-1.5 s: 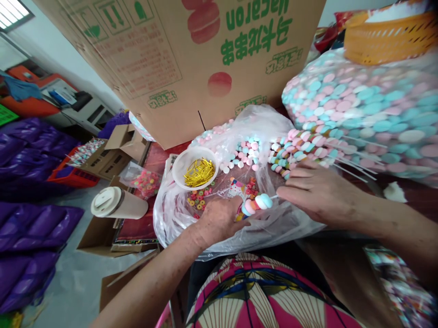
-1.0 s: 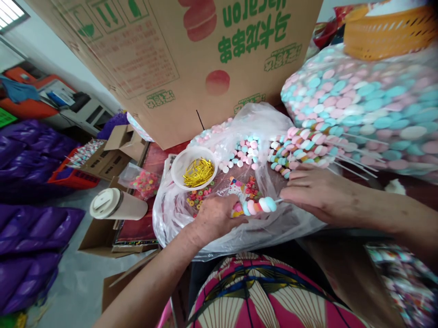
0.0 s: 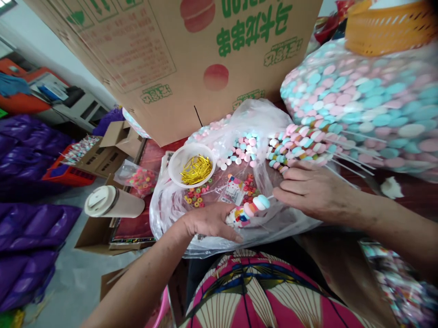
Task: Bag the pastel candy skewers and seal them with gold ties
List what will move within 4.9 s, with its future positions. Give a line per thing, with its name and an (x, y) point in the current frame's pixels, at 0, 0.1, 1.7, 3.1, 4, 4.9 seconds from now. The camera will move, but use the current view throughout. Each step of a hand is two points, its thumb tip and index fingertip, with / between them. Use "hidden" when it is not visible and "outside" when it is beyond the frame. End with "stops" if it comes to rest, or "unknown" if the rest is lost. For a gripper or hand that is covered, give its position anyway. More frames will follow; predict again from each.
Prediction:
pastel candy skewer with blue end: (249, 210) (249, 210) (245, 210) (215, 238) (170, 229) (186, 219)
clear printed candy wrapper: (237, 217) (236, 217) (245, 210) (214, 240) (171, 232) (186, 221)
left hand: (243, 241)/(239, 229) (243, 242)/(237, 231) (253, 215)/(254, 214) (227, 215)/(226, 227) (166, 212)/(170, 213) (184, 200)/(189, 203)
right hand: (284, 194)/(277, 197) (286, 196)/(277, 198) (249, 187)/(239, 184) (228, 216)/(215, 213) (193, 179)/(196, 174) (185, 201)/(175, 188)

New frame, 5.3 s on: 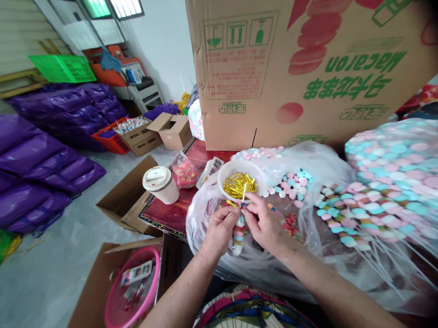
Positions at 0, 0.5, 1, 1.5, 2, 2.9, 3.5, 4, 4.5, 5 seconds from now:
pastel candy skewer with blue end: (239, 231) (243, 231) (245, 237) (247, 239) (250, 254) (287, 262) (317, 206) hidden hidden hidden
clear printed candy wrapper: (239, 234) (242, 234) (244, 239) (246, 241) (249, 258) (288, 264) (317, 206) hidden hidden hidden
gold twist tie: (233, 203) (245, 207) (249, 214) (244, 214) (255, 228) hidden hidden hidden hidden hidden
clear printed candy wrapper: hidden hidden hidden hidden hidden hidden (347, 241) (321, 233) (281, 229) (305, 218)
left hand: (240, 208)/(243, 218) (249, 213)/(247, 219) (250, 219)/(251, 218) (255, 219)/(253, 228) (257, 229)/(254, 221) (247, 208)/(283, 225) unknown
right hand: (247, 211)/(244, 194) (250, 216)/(254, 224) (253, 219)/(257, 228) (253, 221)/(252, 223) (255, 230)/(265, 245) (282, 241)/(292, 256) (310, 230)/(324, 264) unknown

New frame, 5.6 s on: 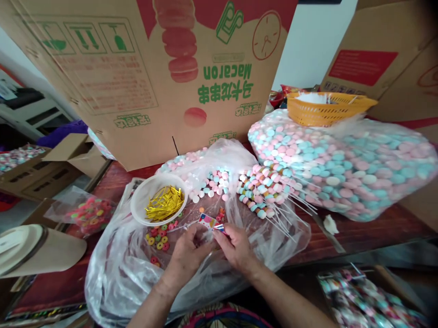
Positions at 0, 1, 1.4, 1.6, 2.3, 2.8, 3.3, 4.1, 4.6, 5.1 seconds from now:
clear printed candy wrapper: (209, 225) (190, 231) (199, 231) (196, 232) (201, 238) (205, 239) (203, 238) (206, 252) stops
pink and white candy skewer: hidden hidden (259, 217) (259, 217) (259, 218) (250, 222) (254, 211) (242, 230) (234, 241) (225, 245)
left hand: (214, 239)/(209, 235) (185, 239)/(194, 235) (193, 237)/(191, 239) (193, 239)/(188, 247) (187, 251)/(193, 250) (187, 253)/(195, 249) (189, 252)/(195, 252) (193, 246)/(195, 249) (195, 243)/(192, 253) unknown
right hand: (216, 231)/(225, 243) (301, 188)/(296, 192) (291, 199)/(287, 191) (286, 208)/(279, 195) (277, 214)/(270, 214) (283, 227)/(267, 221) (284, 225)/(270, 217) unknown

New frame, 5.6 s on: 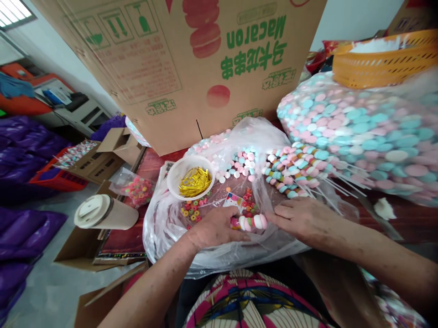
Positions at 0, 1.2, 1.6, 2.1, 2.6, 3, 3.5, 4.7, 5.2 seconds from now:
clear printed candy wrapper: (237, 222) (241, 228) (239, 225) (231, 229) (227, 220) (216, 241) (197, 269) (164, 246) (184, 242)
pink and white candy skewer: (249, 223) (245, 226) (239, 225) (230, 230) (228, 219) (218, 240) (202, 265) (171, 240) (190, 236)
gold twist tie: hidden hidden hidden hidden hidden hidden hidden (184, 177) (201, 211)
left hand: (251, 241)/(240, 228) (251, 243)/(243, 229) (254, 239)/(246, 231) (232, 230)/(234, 236) (226, 217)/(224, 228) (228, 235)/(228, 238) (215, 250)/(212, 261) (163, 221)/(170, 222) (186, 217)/(193, 217)
right hand: (281, 217)/(268, 218) (266, 218)/(262, 223) (260, 216)/(262, 222) (253, 208)/(257, 217) (226, 224)/(229, 221) (225, 222)/(227, 231) (217, 245)/(212, 241) (182, 176)/(180, 181) (201, 209)/(202, 211)

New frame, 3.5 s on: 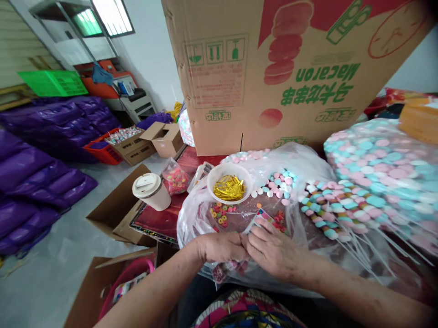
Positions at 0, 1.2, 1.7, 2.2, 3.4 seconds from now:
clear printed candy wrapper: (228, 265) (204, 232) (226, 234) (233, 232) (243, 254)
pink and white candy skewer: (229, 264) (204, 229) (227, 232) (234, 230) (244, 251)
gold twist tie: hidden (228, 177) (241, 212) (249, 212) (247, 227)
left hand: (248, 254)/(245, 263) (209, 209)/(211, 212) (234, 212)/(236, 215) (241, 213)/(242, 217) (251, 231)/(251, 232)
right hand: (254, 249)/(246, 245) (227, 176)/(222, 179) (244, 211)/(241, 213) (255, 218)/(254, 223) (249, 233)/(251, 243)

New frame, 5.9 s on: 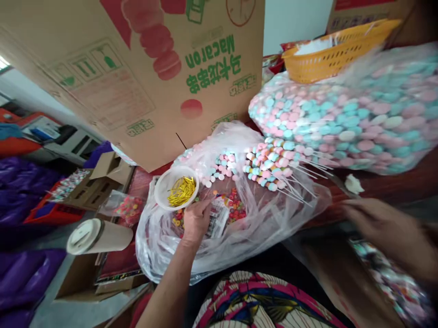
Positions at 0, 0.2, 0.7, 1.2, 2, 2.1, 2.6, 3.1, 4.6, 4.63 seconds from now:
clear printed candy wrapper: (218, 214) (217, 211) (219, 203) (225, 203) (222, 201) (220, 199) (217, 201) (211, 201) (216, 208) (216, 209)
left hand: (210, 204)/(215, 202) (210, 207)/(216, 202) (214, 204)/(219, 206) (226, 213)/(224, 221) (223, 214)/(223, 213) (227, 216)/(224, 211) (212, 203)/(213, 218) (203, 209)/(209, 207) unknown

